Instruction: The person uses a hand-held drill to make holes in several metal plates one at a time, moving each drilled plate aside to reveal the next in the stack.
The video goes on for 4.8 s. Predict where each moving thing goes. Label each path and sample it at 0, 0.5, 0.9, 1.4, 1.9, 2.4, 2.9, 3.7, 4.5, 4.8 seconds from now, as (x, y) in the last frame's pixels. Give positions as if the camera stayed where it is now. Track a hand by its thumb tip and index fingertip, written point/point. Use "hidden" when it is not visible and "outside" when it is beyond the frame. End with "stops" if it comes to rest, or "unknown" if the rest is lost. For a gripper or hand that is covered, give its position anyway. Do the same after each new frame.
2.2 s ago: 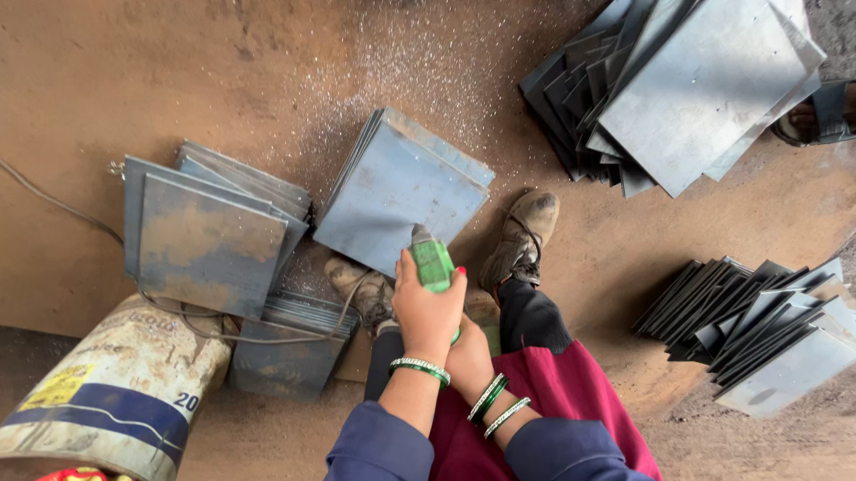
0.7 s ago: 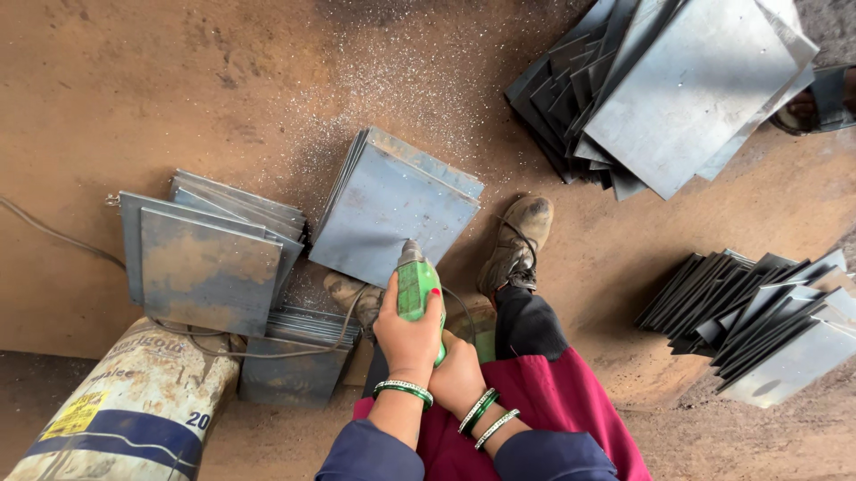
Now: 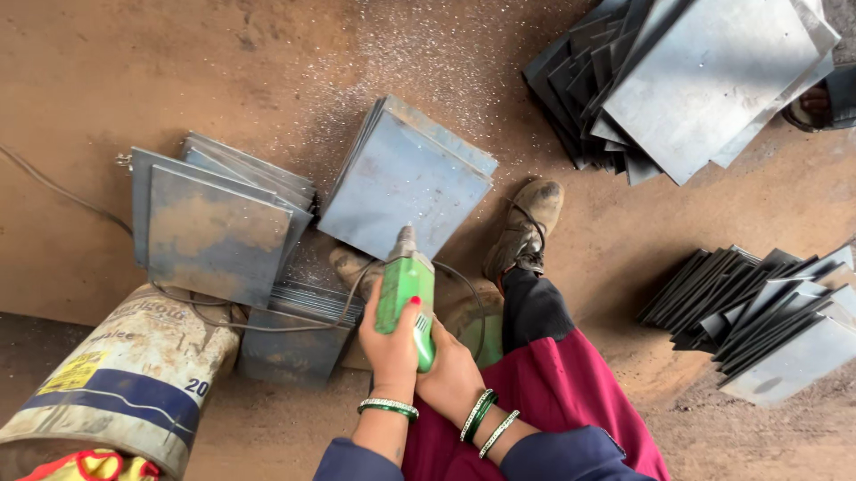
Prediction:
green electric hand drill: (407, 294) (382, 265) (377, 255) (379, 254) (376, 254) (384, 247) (390, 243) (384, 233) (437, 254) (443, 244)
left hand: (415, 302)/(387, 275) (394, 271)/(371, 250) (391, 255)/(367, 236) (389, 259)/(365, 237) (388, 257)/(363, 235) (399, 245)/(370, 221) (399, 237)/(380, 221) (395, 233)/(377, 217) (453, 264)/(429, 236) (457, 252)/(433, 226)
right hand: (402, 364)/(426, 312) (376, 331)/(405, 260) (368, 318)/(399, 248) (365, 318)/(400, 251) (367, 317)/(401, 249) (376, 304)/(411, 239) (375, 295)/(412, 229) (368, 293)/(405, 224) (416, 323)/(464, 253) (420, 309)/(469, 242)

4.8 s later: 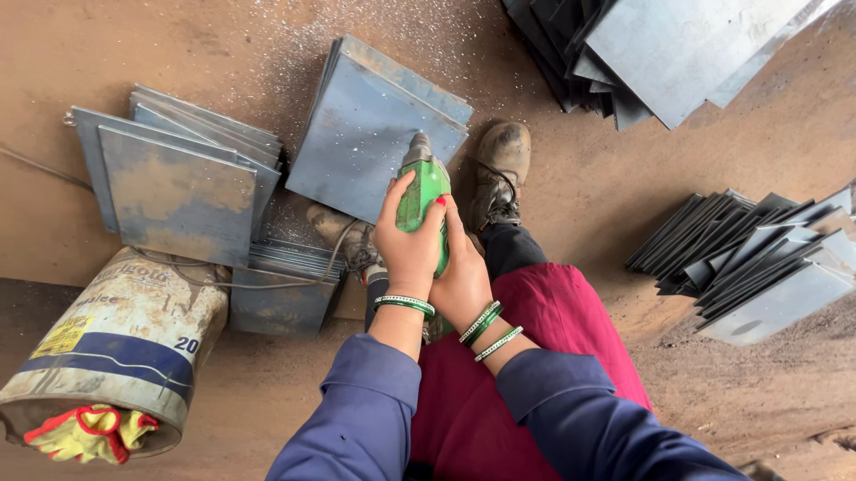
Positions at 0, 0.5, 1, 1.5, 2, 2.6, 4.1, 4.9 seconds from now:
green electric hand drill: (423, 195) (426, 188) (428, 184) (428, 182) (429, 183) (433, 167) (431, 166) (378, 174)
left hand: (438, 202)/(412, 176) (442, 196)/(417, 165) (443, 195)/(418, 164) (443, 193)/(418, 162) (443, 192)/(419, 162) (457, 179)/(429, 151) (459, 170)/(429, 145) (398, 183)/(369, 155)
right hand: (402, 264)/(449, 191) (405, 256)/(458, 184) (406, 257)/(459, 184) (404, 254)/(459, 182) (403, 255)/(459, 181) (418, 236)/(471, 172) (415, 230)/(467, 163) (356, 251)/(407, 171)

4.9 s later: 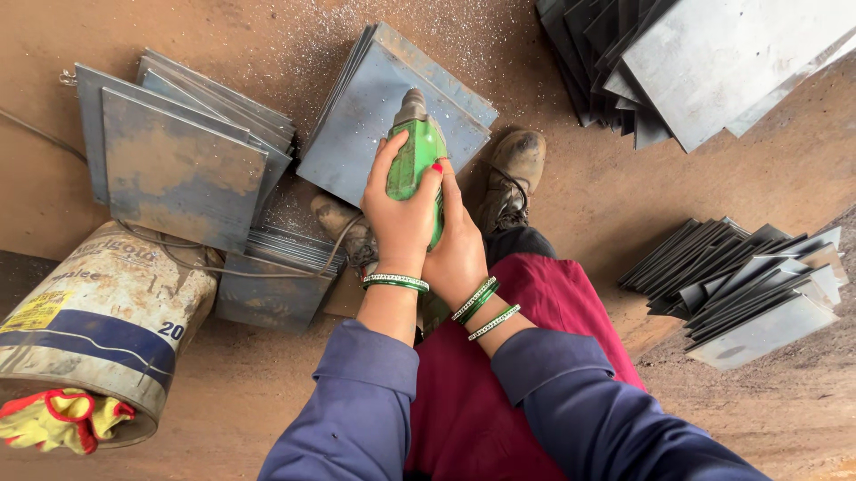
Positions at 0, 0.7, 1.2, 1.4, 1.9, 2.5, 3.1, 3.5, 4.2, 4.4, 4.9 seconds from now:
green electric hand drill: (416, 158) (417, 149) (417, 146) (418, 144) (424, 137) (429, 118) (418, 148) (444, 267) (431, 294) (430, 296) (442, 288)
left hand: (434, 169)/(405, 137) (432, 162)/(407, 131) (432, 160)/(408, 130) (432, 157)/(408, 127) (439, 141)/(415, 116) (449, 130)/(425, 104) (447, 159)/(416, 124) (360, 219)/(367, 209) (298, 171)/(305, 180) (307, 179)/(286, 169) (321, 197)/(300, 165)
right hand: (387, 238)/(449, 156) (390, 230)/(449, 145) (392, 230)/(450, 147) (396, 226)/(453, 147) (405, 212)/(460, 133) (402, 198)/(464, 116) (398, 230)/(461, 150) (432, 324)/(477, 261) (424, 337)/(458, 278) (422, 336)/(457, 278) (431, 326)/(468, 271)

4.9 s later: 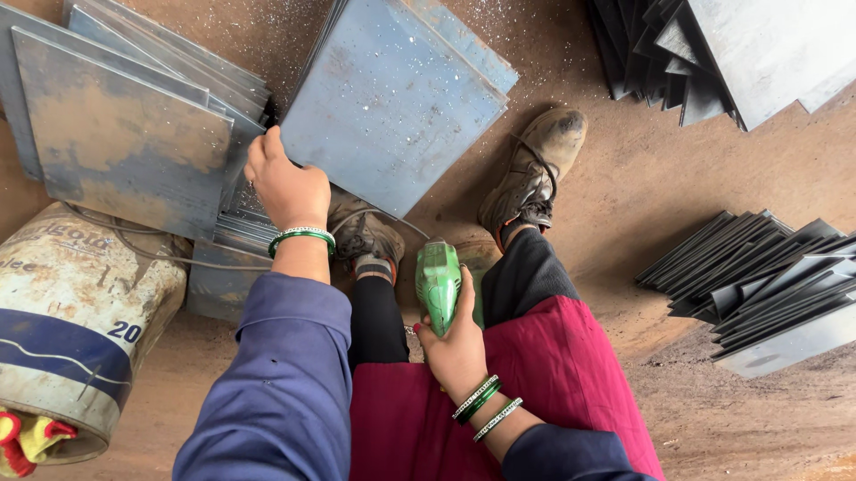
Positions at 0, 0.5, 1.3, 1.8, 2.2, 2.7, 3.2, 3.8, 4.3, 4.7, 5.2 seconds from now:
green electric hand drill: (439, 283) (436, 285) (441, 294) (434, 305) (432, 304) (424, 296) (444, 287) (425, 262) (411, 243) stops
blue-grey square metal plate: (393, 107) (398, 101) (405, 101) (405, 111) (409, 99) outside (800, 27) stops
left hand: (301, 169)/(276, 129) (318, 176)/(273, 143) (421, 210)/(417, 208) (407, 198)/(423, 213) (462, 187)/(466, 190) (617, 41)/(599, 75) (758, 257)/(690, 289) (422, 237)/(413, 235) (420, 220)/(425, 219) (421, 216)/(424, 215) (424, 214)/(427, 215)
right hand: (424, 327)/(470, 266) (419, 328)/(467, 270) (418, 323)/(469, 274) (424, 344)/(465, 287) (410, 336)/(459, 282) (409, 341)/(459, 277) (406, 338)/(457, 284) (416, 333)/(470, 257) (402, 310)/(448, 236) stops

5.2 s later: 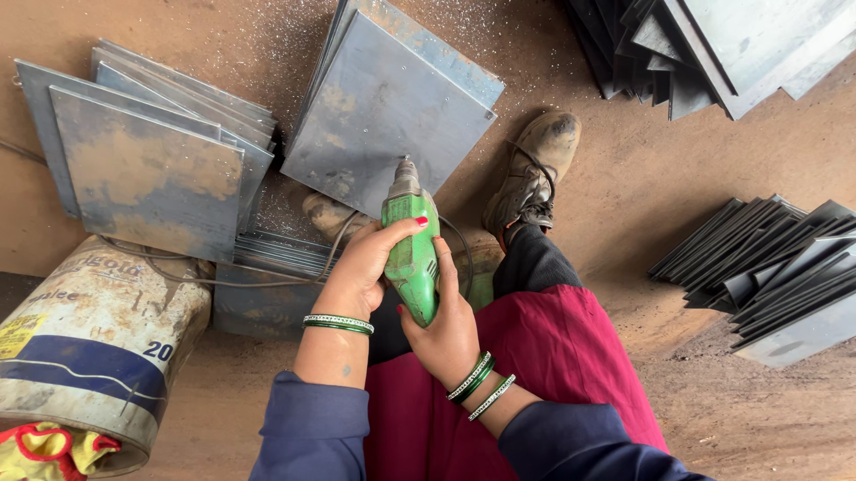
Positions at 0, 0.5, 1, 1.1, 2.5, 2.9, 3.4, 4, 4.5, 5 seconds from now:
green electric hand drill: (411, 244) (408, 245) (411, 243) (409, 243) (412, 223) (417, 222) (418, 223) (406, 218) (356, 214) (356, 203)
left hand: (416, 220)/(421, 221) (418, 220)/(423, 220) (419, 220)/(424, 221) (418, 220)/(424, 221) (440, 228)/(389, 188) (444, 224)/(412, 198) (447, 216)/(414, 191) (428, 223)/(398, 198) (381, 220)/(346, 190) (381, 214)/(349, 182)
right hand: (402, 308)/(443, 234) (403, 307)/(446, 234) (405, 308)/(447, 236) (405, 308)/(447, 235) (395, 300)/(446, 225) (400, 300)/(456, 217) (404, 293)/(456, 211) (388, 296)/(438, 218) (344, 294)/(390, 209) (341, 287)/(392, 205)

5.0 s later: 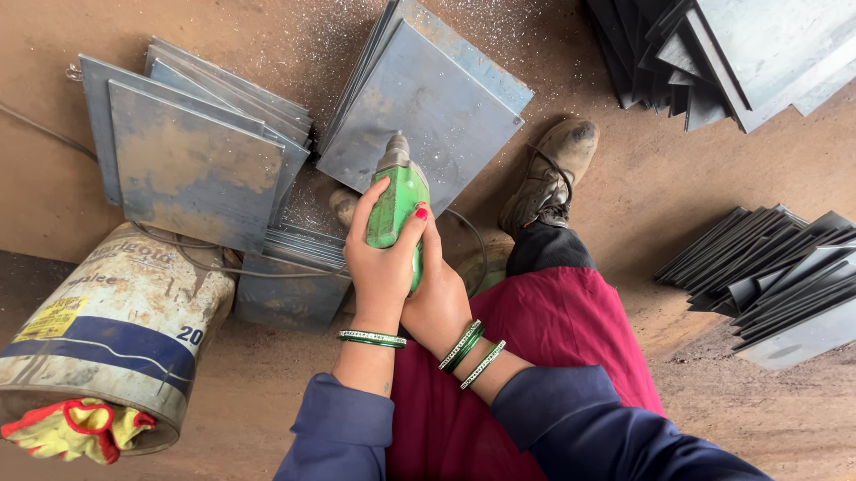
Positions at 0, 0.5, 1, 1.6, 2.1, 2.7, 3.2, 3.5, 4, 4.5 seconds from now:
green electric hand drill: (399, 203) (399, 205) (402, 200) (411, 202) (409, 200) (447, 191) (491, 175) (492, 173) (495, 171) (500, 163)
left hand: (423, 215)/(393, 183) (423, 214)/(393, 183) (425, 207)/(396, 177) (437, 197)/(406, 172) (432, 200)/(400, 176) (472, 207)/(438, 171) (517, 194)/(484, 154) (519, 192)/(488, 152) (526, 188)/(495, 147) (529, 183)/(501, 148)
right hand: (379, 281)/(432, 206) (381, 280)/(435, 204) (383, 279)/(437, 200) (388, 276)/(445, 190) (388, 277)/(442, 193) (416, 276)/(481, 200) (446, 260)/(524, 191) (447, 257)/(527, 188) (450, 252)/(531, 185) (458, 251)/(539, 181)

